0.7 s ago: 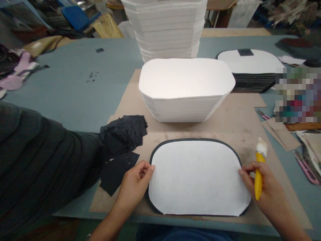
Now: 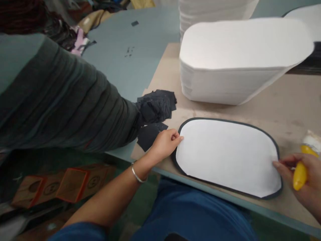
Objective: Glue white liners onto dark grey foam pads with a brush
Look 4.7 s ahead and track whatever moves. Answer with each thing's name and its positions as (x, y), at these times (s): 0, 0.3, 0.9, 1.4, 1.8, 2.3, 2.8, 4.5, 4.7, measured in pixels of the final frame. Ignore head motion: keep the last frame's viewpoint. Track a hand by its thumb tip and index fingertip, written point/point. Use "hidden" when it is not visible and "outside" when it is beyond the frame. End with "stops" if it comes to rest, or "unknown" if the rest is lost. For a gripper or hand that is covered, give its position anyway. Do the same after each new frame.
yellow-handled glue brush: (305, 163) (305, 162) (305, 159) (301, 159) (301, 161) (260, 143) (264, 146) hidden (241, 160)
white oval liner: (227, 157) (225, 160) (223, 155) (230, 157) (229, 156) (218, 153) stops
left hand: (183, 138)/(179, 143) (185, 138)/(180, 142) (184, 138)/(178, 141) (191, 133)/(184, 129) (213, 147)/(216, 130) (215, 151)/(219, 132) (216, 149)/(215, 132) (141, 144)/(144, 145) (141, 144)/(146, 144)

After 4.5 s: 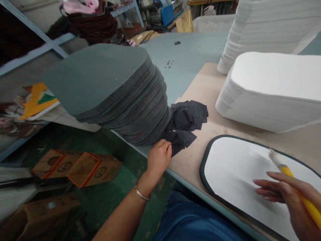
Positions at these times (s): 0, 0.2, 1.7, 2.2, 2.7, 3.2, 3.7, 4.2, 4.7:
yellow-handled glue brush: hidden (293, 192) outside (279, 164) (213, 159) (268, 97) outside outside outside
dark grey oval foam pad: (95, 75) (95, 75) (95, 75) (95, 75) (92, 68) (147, 121) (208, 151) (276, 202) (265, 183)
small black square patch: (177, 139) (179, 139) (258, 155) (258, 155) (258, 155) (258, 155) (258, 155) (258, 155) hidden
left hand: (169, 146)/(171, 147) (173, 147)/(176, 148) (242, 144)/(234, 145) (158, 152)/(165, 154) (68, 94)/(81, 107) (210, 209)/(218, 199) (177, 142)/(195, 147) (216, 162)/(215, 162) (214, 142)/(207, 146)

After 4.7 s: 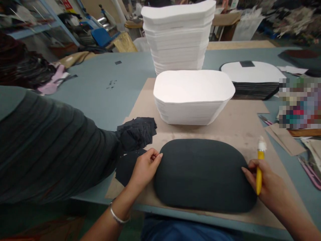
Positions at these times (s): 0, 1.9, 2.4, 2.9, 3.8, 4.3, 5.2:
yellow-handled glue brush: (260, 165) hidden hidden hidden (172, 45) (231, 45) (200, 79)
dark grey oval foam pad: (205, 175) (201, 169) stops

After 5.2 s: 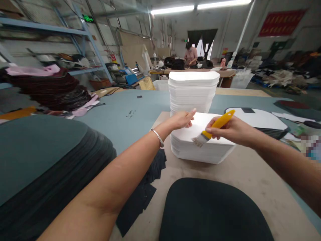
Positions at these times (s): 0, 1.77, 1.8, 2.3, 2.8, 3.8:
yellow-handled glue brush: (215, 128) (234, 126) (230, 127) (228, 130) (249, 162) outside
white oval liner: (203, 129) (203, 123) (199, 122) (199, 84) (250, 104) (223, 232)
left hand: (196, 111)/(193, 123) (206, 103)/(206, 104) (200, 96)/(200, 96) (176, 10)/(173, 2) unknown
right hand: (205, 131)/(207, 132) (226, 132)/(227, 129) (223, 134)/(225, 130) (215, 136)/(219, 134) (278, 161)/(270, 152) outside

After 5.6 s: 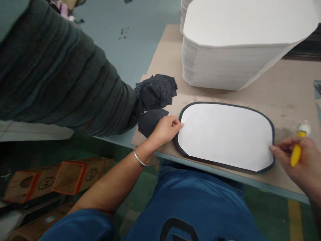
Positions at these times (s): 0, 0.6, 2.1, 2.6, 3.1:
left hand: (186, 124)/(179, 129) (221, 135)/(223, 116) (202, 128)/(203, 120) (145, 128)/(145, 127) (149, 126)/(153, 128)

